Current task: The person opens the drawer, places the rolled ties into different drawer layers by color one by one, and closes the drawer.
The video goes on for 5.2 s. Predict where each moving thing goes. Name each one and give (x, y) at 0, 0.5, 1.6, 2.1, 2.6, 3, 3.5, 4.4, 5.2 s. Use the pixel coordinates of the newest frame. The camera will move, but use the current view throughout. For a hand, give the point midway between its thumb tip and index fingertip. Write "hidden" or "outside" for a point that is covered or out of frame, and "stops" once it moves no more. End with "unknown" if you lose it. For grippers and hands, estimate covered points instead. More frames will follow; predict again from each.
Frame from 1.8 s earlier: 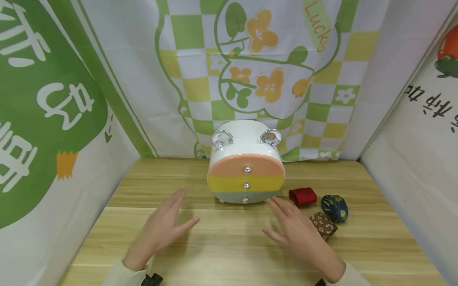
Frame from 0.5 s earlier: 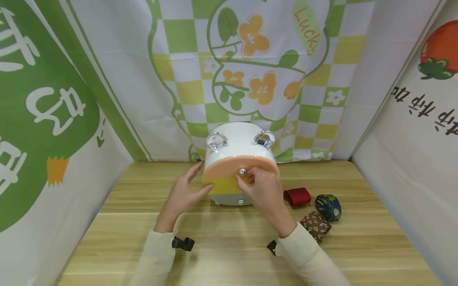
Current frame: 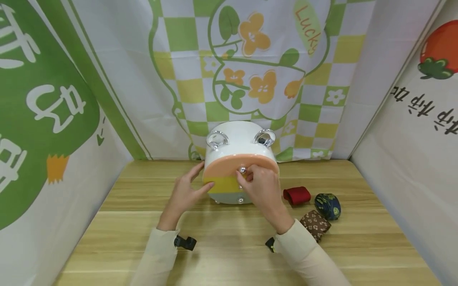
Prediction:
orange drawer with silver knob: (241, 165) (241, 166) (243, 175) (243, 178) (244, 182) stops
right hand: (235, 175) (236, 177) (239, 190) (239, 195) (240, 200) (240, 203) (244, 209) (281, 207) (290, 195)

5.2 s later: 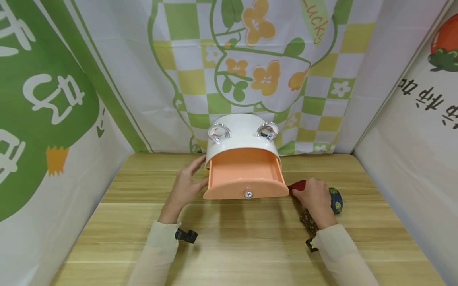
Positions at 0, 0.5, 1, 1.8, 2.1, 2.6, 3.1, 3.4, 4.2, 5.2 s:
red rolled tie: (298, 188) (298, 187) (300, 187) (308, 176) (309, 167) (297, 159) (270, 160) (254, 164) (237, 168) (236, 166)
right hand: (292, 190) (292, 191) (295, 184) (302, 170) (302, 163) (290, 152) (265, 155) (252, 157) (237, 168) (250, 159)

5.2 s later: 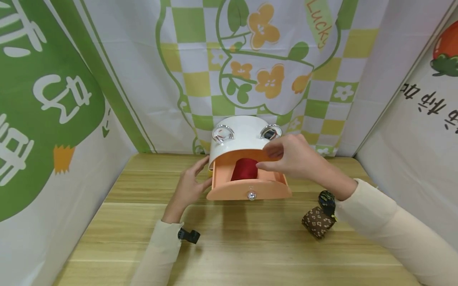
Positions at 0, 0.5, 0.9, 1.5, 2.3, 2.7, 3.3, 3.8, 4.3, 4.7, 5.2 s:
orange drawer with silver knob: (249, 181) (249, 181) (249, 181) (249, 181) (248, 176) (247, 170) (247, 163) stops
right hand: (254, 161) (261, 183) (250, 203) (240, 202) (236, 193) (235, 184) (236, 173) (235, 170) (235, 169) (235, 169) (242, 182)

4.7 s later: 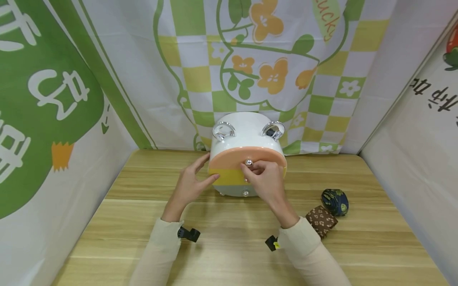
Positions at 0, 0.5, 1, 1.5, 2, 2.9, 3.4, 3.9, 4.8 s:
yellow drawer with silver knob: (238, 177) (238, 177) (238, 177) (252, 175) (251, 176) (250, 182) (250, 187) (250, 191) (251, 198)
right hand: (236, 168) (243, 181) (238, 184) (238, 183) (238, 185) (238, 193) (239, 199) (240, 205) (243, 214)

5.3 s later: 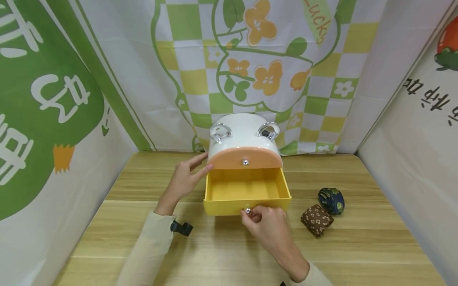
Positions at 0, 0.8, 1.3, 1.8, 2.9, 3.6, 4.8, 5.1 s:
brown floral rolled tie: (317, 220) (317, 220) (317, 220) (315, 217) (314, 213) (313, 197) (272, 177) (265, 178)
right hand: (239, 214) (262, 224) (295, 213) (307, 213) (306, 212) (302, 197) (261, 182) (255, 183)

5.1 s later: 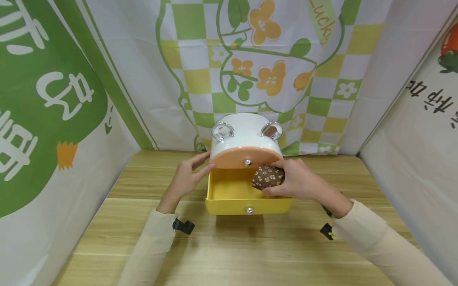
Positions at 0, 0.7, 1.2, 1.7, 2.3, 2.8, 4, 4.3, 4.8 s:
brown floral rolled tie: (268, 178) (255, 182) (251, 184) (249, 187) stops
right hand: (258, 182) (244, 188) (242, 189) (245, 193) (254, 182) (259, 200) (244, 217) stops

